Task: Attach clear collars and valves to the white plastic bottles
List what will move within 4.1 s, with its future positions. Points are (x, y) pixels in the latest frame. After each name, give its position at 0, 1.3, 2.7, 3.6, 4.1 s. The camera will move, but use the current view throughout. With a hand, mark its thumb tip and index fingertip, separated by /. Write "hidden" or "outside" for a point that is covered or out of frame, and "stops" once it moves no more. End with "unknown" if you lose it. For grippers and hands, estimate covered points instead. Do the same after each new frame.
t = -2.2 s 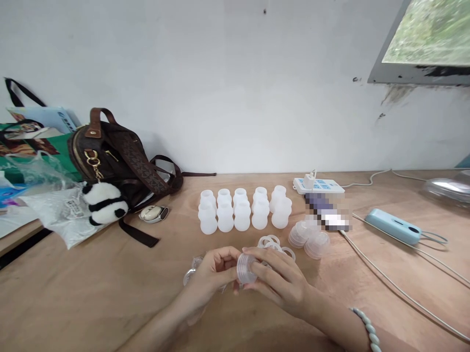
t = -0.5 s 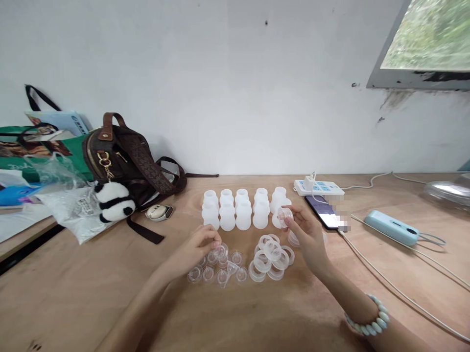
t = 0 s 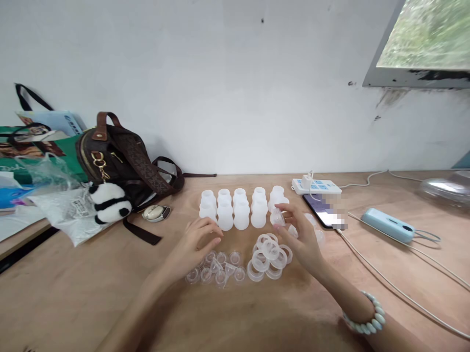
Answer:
clear plastic screw collar: (278, 217) (273, 229) (270, 250) stops
left hand: (220, 237)/(223, 240) (225, 242)/(236, 239) (226, 241)/(236, 237) (219, 235)/(228, 234) (220, 235)/(229, 234)
right hand: (276, 223)/(275, 209) (275, 235)/(265, 224) (285, 240)/(263, 235) (280, 256)/(259, 231) (281, 255)/(259, 244)

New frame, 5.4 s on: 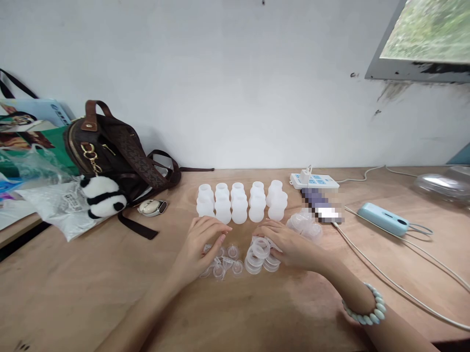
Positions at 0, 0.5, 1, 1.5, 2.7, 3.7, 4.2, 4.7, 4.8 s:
left hand: (223, 233)/(231, 234) (222, 234)/(231, 234) (232, 254)/(245, 257) (231, 268)/(252, 266) (232, 271)/(256, 267) (231, 268)/(254, 266) (231, 265)/(253, 263) stops
right hand: (272, 245)/(254, 241) (284, 242)/(259, 237) (276, 247)/(280, 251) (278, 257)/(281, 262) (285, 256)/(285, 260) (261, 261)/(259, 242) (274, 246)/(267, 234) (282, 251)/(286, 246) (282, 253)/(285, 246)

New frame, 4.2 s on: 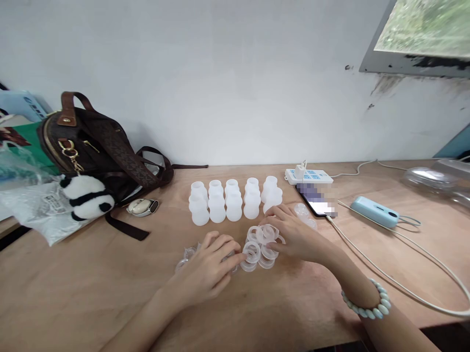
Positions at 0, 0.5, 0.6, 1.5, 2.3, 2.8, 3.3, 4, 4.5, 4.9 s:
left hand: (225, 264)/(248, 261) (225, 265)/(250, 258) (225, 266)/(251, 258) (227, 267)/(252, 259) (224, 262)/(248, 254) (225, 264)/(252, 255) (225, 263)/(251, 256) (225, 264)/(250, 256) (195, 218)/(204, 214) (171, 198)/(170, 207)
right hand: (269, 243)/(262, 231) (277, 247)/(281, 243) (276, 250)/(280, 243) (278, 241)/(279, 237) (283, 230)/(275, 234) (276, 230)/(270, 236) (266, 245)/(263, 239) (265, 244)/(261, 239) (290, 202)/(289, 203) (290, 192)/(294, 200)

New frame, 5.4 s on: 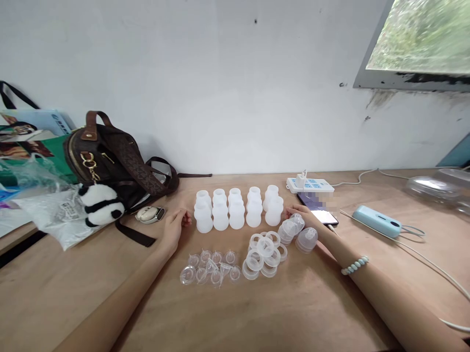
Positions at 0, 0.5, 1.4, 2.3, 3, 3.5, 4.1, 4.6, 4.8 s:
clear plastic screw collar: (265, 246) (265, 246) (265, 246) (266, 248) (272, 250) (252, 247) (248, 252) stops
clear silicone nipple valve: (211, 266) (211, 266) (211, 266) (211, 266) (224, 239) (248, 247) (253, 252) stops
left hand: (189, 209)/(189, 217) (194, 210)/(193, 219) (192, 209)/(193, 217) (208, 254)/(214, 254) (220, 238)/(214, 249) (254, 249)/(247, 250) (256, 258)/(247, 234) (255, 266)/(249, 245) (257, 263)/(243, 237)
right hand: (284, 209)/(288, 216) (285, 211)/(290, 216) (310, 242)/(311, 248) (262, 258)/(258, 244) (268, 257)/(266, 236) (252, 258)/(255, 247) (255, 247)/(264, 262) (261, 248)/(272, 263) (254, 262)/(255, 248)

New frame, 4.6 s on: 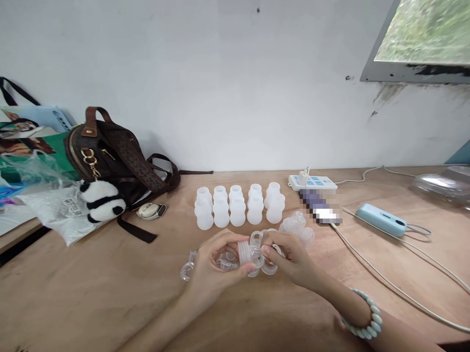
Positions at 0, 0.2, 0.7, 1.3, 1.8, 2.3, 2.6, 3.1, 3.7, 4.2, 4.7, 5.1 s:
clear plastic screw collar: (245, 254) (246, 251) (251, 250) (255, 245) (256, 238) (258, 242) (258, 241) (260, 241) (263, 249) (261, 247) (258, 236) (258, 236)
clear silicone nipple valve: (256, 254) (256, 251) (260, 251) (264, 247) (265, 244) (266, 242) (267, 240) (269, 241) (271, 246) (270, 246) (266, 233) (266, 234)
white plastic bottle: (204, 214) (204, 214) (204, 214) (195, 211) (226, 243) (231, 247) (230, 245) (234, 247) (239, 254) (233, 251) (231, 246) (230, 246)
clear plastic dome cap: hidden hidden hidden hidden hidden hidden hidden hidden hidden hidden (298, 219) (298, 209)
left hand: (255, 264)/(250, 243) (257, 261)/(243, 235) (206, 209)/(192, 199) (205, 219)/(197, 203) (228, 238)/(226, 237) (237, 256)/(233, 238) (237, 255)/(233, 238) (240, 259)/(236, 240) (242, 264)/(243, 249) (238, 258)/(234, 244) (236, 255)/(230, 236) (235, 255)/(229, 236)
right hand: (261, 247)/(272, 261) (254, 260)/(255, 246) (254, 259)/(252, 240) (260, 254)/(256, 235) (264, 247)/(252, 235) (260, 239)/(256, 237) (255, 253)/(257, 238) (258, 250)/(258, 233) (256, 248)/(268, 248) (255, 261)/(255, 241) (286, 215)/(288, 210) (295, 206)/(303, 208)

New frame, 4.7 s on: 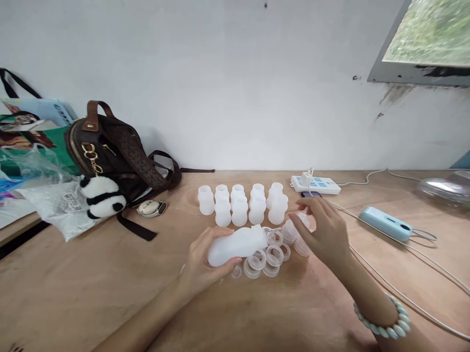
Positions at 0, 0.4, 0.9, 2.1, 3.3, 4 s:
clear plastic screw collar: (256, 260) (256, 260) (256, 260) (256, 260) (256, 260) (257, 246)
clear plastic screw collar: (261, 237) (261, 237) (267, 250) (196, 201) (201, 207) (201, 207)
clear silicone nipple valve: (269, 235) (269, 235) (277, 250) (194, 197) (200, 202) (200, 202)
white plastic bottle: (234, 246) (233, 247) (240, 259) (199, 212) (203, 217) (203, 217)
clear plastic dome cap: (302, 221) (302, 210) (280, 250) (195, 198) (200, 203) (200, 203)
left hand: (238, 255)/(232, 236) (237, 256)/(232, 236) (246, 269)/(241, 245) (211, 217)/(202, 208) (186, 206)/(182, 213) (183, 282)/(188, 267)
right hand: (291, 217)/(292, 211) (299, 207)/(307, 209) (266, 261)/(263, 237) (270, 238)/(270, 221) (272, 236)/(268, 239) (258, 255)/(261, 256)

